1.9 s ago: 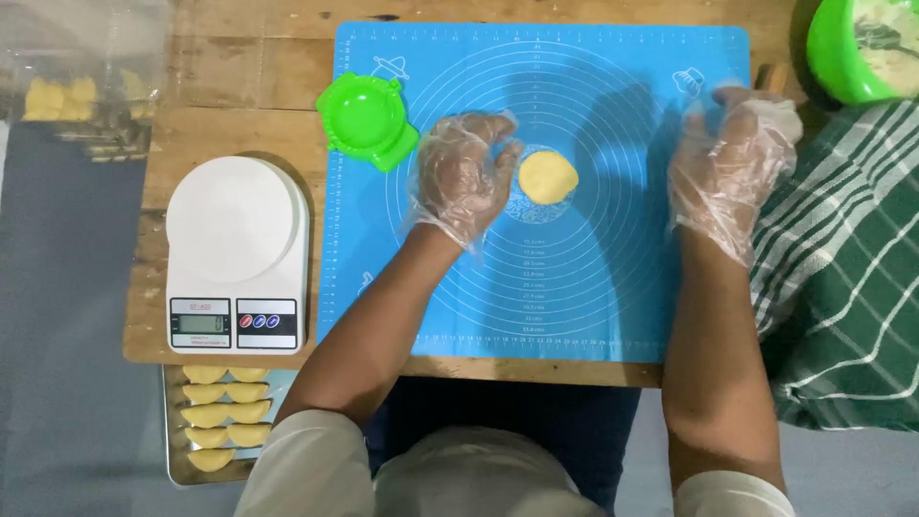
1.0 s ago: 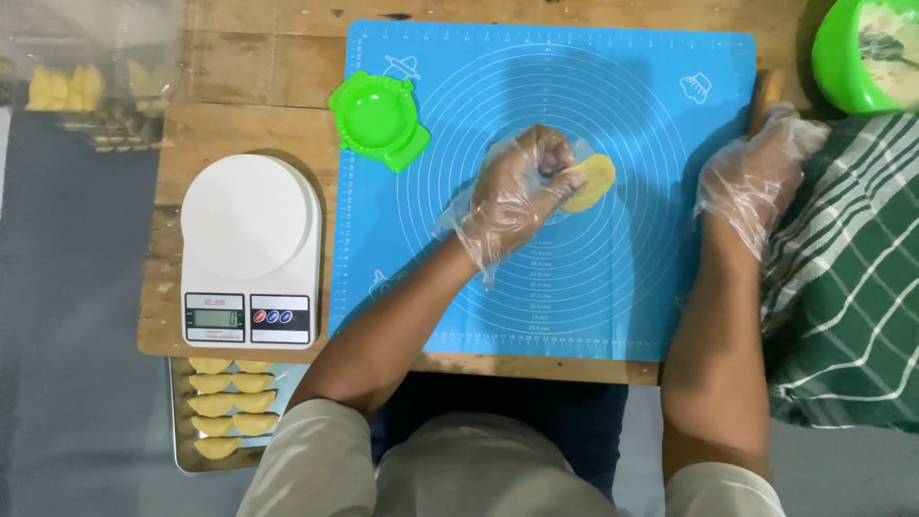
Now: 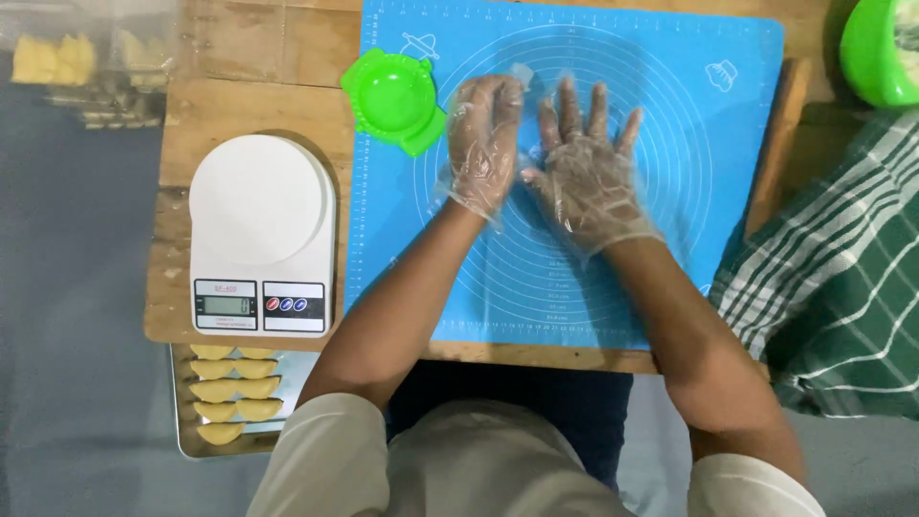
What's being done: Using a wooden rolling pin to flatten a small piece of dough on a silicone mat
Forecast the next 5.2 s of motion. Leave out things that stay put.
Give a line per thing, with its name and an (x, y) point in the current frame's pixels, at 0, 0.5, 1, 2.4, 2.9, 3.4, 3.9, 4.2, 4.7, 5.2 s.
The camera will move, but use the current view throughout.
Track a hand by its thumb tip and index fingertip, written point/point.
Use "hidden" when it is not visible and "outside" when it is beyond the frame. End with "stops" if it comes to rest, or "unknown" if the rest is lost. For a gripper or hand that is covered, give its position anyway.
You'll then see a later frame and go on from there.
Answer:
wooden rolling pin: (775, 148) (775, 148) (775, 148) (579, 166) (584, 172) (580, 186) (574, 206) (570, 219) (575, 200) (574, 185)
left hand: (510, 90)/(515, 86) (507, 90)/(516, 86) (504, 89)/(512, 82) (514, 125)/(525, 131) (544, 142)/(535, 111) (534, 169)/(525, 117) (511, 201)/(522, 160) (509, 216)/(510, 183) (517, 202)/(507, 172) (545, 162)/(515, 111)
right hand: (513, 160)/(553, 85) (624, 89)/outside (648, 103)/(706, 50) (635, 149)/(652, 107) (628, 163)/(642, 110) (617, 183)/(633, 127) (616, 220)/(627, 162) (608, 248)/(626, 193) (644, 193)/(646, 152) (617, 151)/(630, 98)

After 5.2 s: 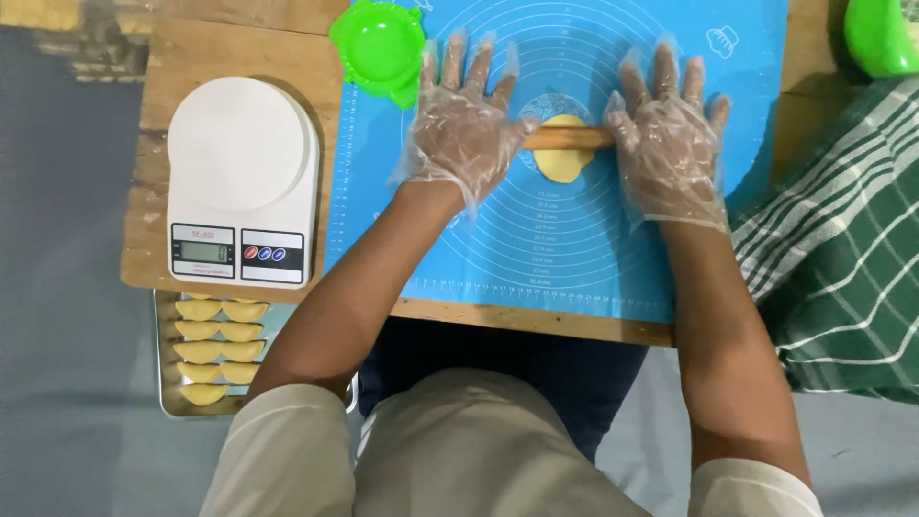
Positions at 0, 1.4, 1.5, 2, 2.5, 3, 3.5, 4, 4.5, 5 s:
wooden rolling pin: (566, 138) (582, 98) (580, 108) (570, 127) (562, 153) (556, 169) (560, 196) (569, 194) (565, 146) (563, 117)
left hand: (539, 117)/(512, 65) (541, 105)/(531, 63) (537, 114)/(529, 74) (527, 119)/(523, 84) (501, 154)/(520, 120) (505, 161)/(513, 129) (508, 199)/(507, 152) (521, 191)/(512, 152) (534, 136)/(511, 84) (527, 61)/(514, 15)
right hand: (614, 108)/(631, 55) (665, 55)/(687, 17) (659, 63)/(681, 16) (618, 91)/(637, 33) (617, 143)/(638, 86) (610, 185)/(632, 129) (594, 256)/(620, 196) (620, 230)/(635, 190) (604, 142)/(619, 89) (611, 82)/(629, 32)

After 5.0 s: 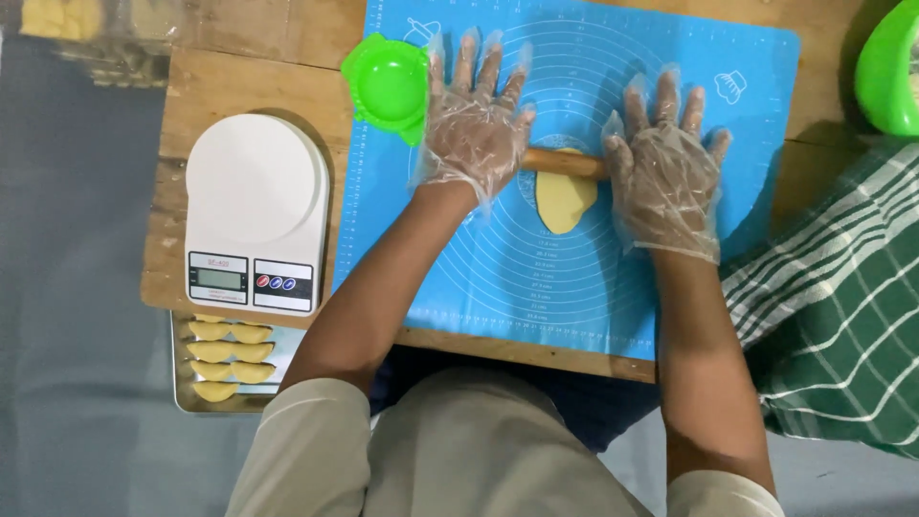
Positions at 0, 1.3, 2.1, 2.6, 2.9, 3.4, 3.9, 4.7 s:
wooden rolling pin: (566, 164) (575, 163) (562, 189) (557, 201) (553, 208) (550, 230) (560, 193) (562, 151)
left hand: (533, 110)/(522, 60) (541, 171)/(536, 130) (539, 181)/(553, 166) (524, 196)/(549, 170) (512, 203)/(524, 177) (507, 227)/(505, 191) (530, 174)/(514, 117) (534, 85)/(533, 32)
right hand: (614, 137)/(634, 85) (621, 108)/(645, 46) (613, 184)/(633, 133) (604, 209)/(631, 159) (594, 224)/(627, 186) (598, 257)/(619, 212) (607, 164)/(628, 109) (607, 99)/(646, 43)

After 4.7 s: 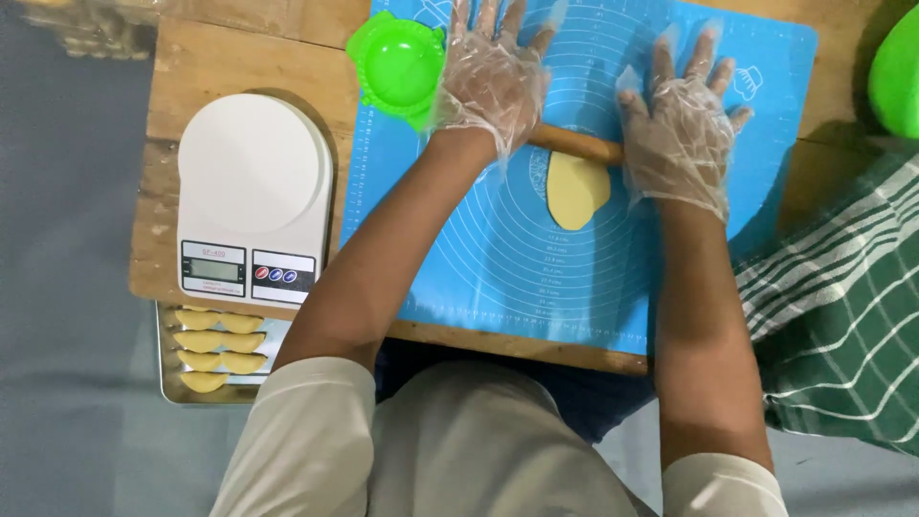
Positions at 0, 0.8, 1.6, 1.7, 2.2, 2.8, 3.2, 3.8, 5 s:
wooden rolling pin: (576, 144) (591, 141) (557, 204) (556, 209) (560, 231) (586, 178) (590, 166) (583, 189) (569, 227)
left hand: (551, 73)/(551, 16) (551, 141)/(548, 101) (525, 204)/(531, 162) (526, 211)/(536, 165) (509, 235)/(524, 200) (542, 181)/(541, 144) (563, 144)/(557, 89) (553, 172)/(574, 134) (519, 210)/(547, 177)
right hand: (628, 90)/(670, 33) (658, 84)/(694, 32) (610, 202)/(645, 148) (610, 207)/(643, 157) (593, 264)/(632, 213) (656, 164)/(686, 110) (641, 135)/(667, 81) (630, 201)/(664, 152) (589, 297)/(635, 249)

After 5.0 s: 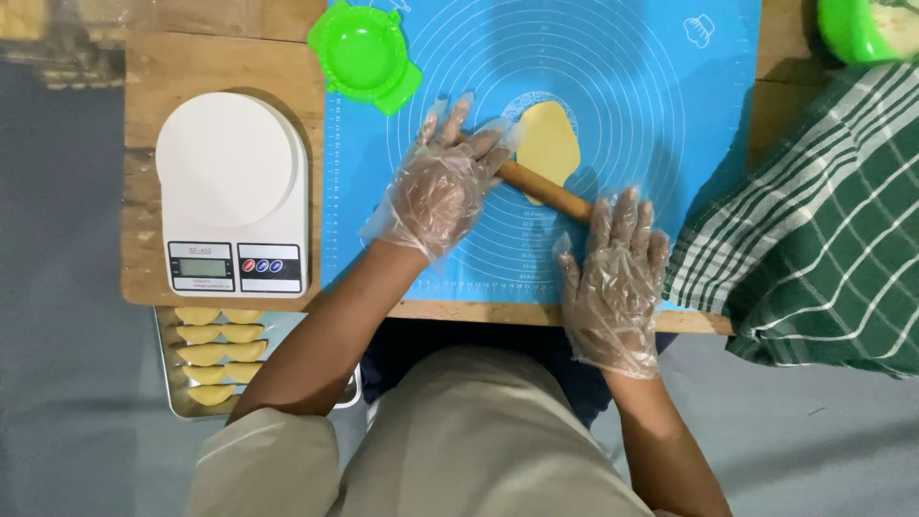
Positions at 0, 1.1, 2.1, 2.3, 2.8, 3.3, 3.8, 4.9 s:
wooden rolling pin: (540, 188) (550, 132) (568, 99) (565, 97) (560, 157) (565, 116) (571, 97) (541, 142)
left hand: (491, 180)/(515, 143) (510, 79)/(499, 21) (542, 53)/(513, 28) (514, 93)/(515, 60) (526, 162)/(518, 127) (547, 63)/(535, 0) (542, 15)/outside (509, 119)/(489, 67)
right hand: (567, 253)/(605, 201) (601, 86)/(628, 29) (630, 8)/outside (635, 17)/outside (611, 122)/(629, 82) (604, 45)/outside outside (594, 106)/(614, 57)

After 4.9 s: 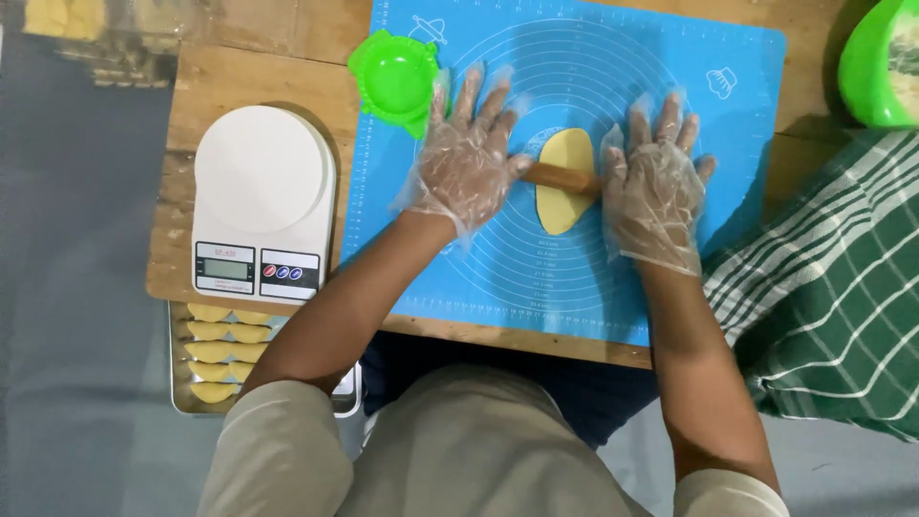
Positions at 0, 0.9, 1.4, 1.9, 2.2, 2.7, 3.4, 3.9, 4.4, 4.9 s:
small piece of yellow dough: (566, 181) (566, 181) (566, 181) (566, 181) (570, 184) (569, 185) (638, 171) (571, 172) (563, 173) (563, 173)
wooden rolling pin: (561, 178) (574, 131) (569, 108) (701, 98) (744, 111) (737, 114) (770, 112) (753, 110) (595, 146) (572, 153)
left hand: (532, 155)/(517, 104) (550, 41)/outside (522, 41)/(507, 51) (564, 126)/(560, 97) (572, 138)/(568, 135) (574, 129)/(568, 142) (537, 152)/(622, 153) (536, 158)/(556, 156) (504, 127)/(502, 136) (538, 148)/(529, 101)
right hand: (615, 149)/(637, 105) (644, 65)/(659, 45) (601, 124)/(603, 91) (703, 124)/(689, 125) (735, 135)/(721, 133) (735, 124)/(719, 130) (754, 132)/(742, 130) (742, 130)/(733, 131) (630, 166)/(635, 144) (628, 132)/(636, 100)

